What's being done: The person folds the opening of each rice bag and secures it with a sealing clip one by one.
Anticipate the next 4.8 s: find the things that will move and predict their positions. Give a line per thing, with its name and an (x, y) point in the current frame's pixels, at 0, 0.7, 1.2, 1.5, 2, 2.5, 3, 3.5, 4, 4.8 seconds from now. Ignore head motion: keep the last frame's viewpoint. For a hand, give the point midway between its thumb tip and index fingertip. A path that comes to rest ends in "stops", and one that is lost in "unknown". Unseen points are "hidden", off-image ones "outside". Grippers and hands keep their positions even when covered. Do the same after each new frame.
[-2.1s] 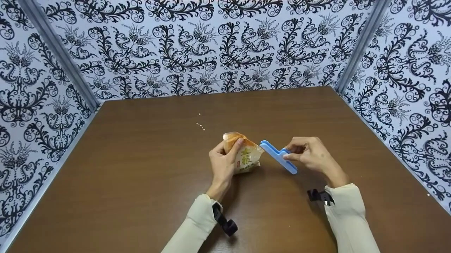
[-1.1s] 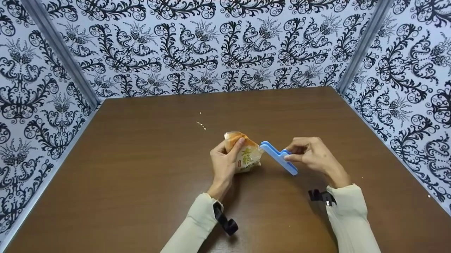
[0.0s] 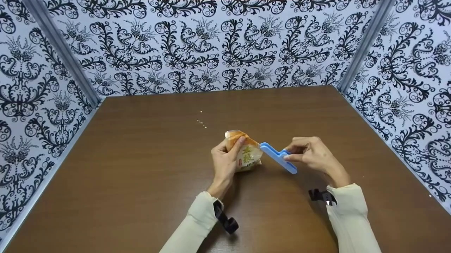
blue plastic sealing clip: (278, 157) (277, 157) (276, 156) (277, 154) (276, 154) (275, 154) (274, 154) stops
right hand: (284, 159) (282, 158) (281, 155) (281, 154) (282, 154) (280, 153) (280, 153) stops

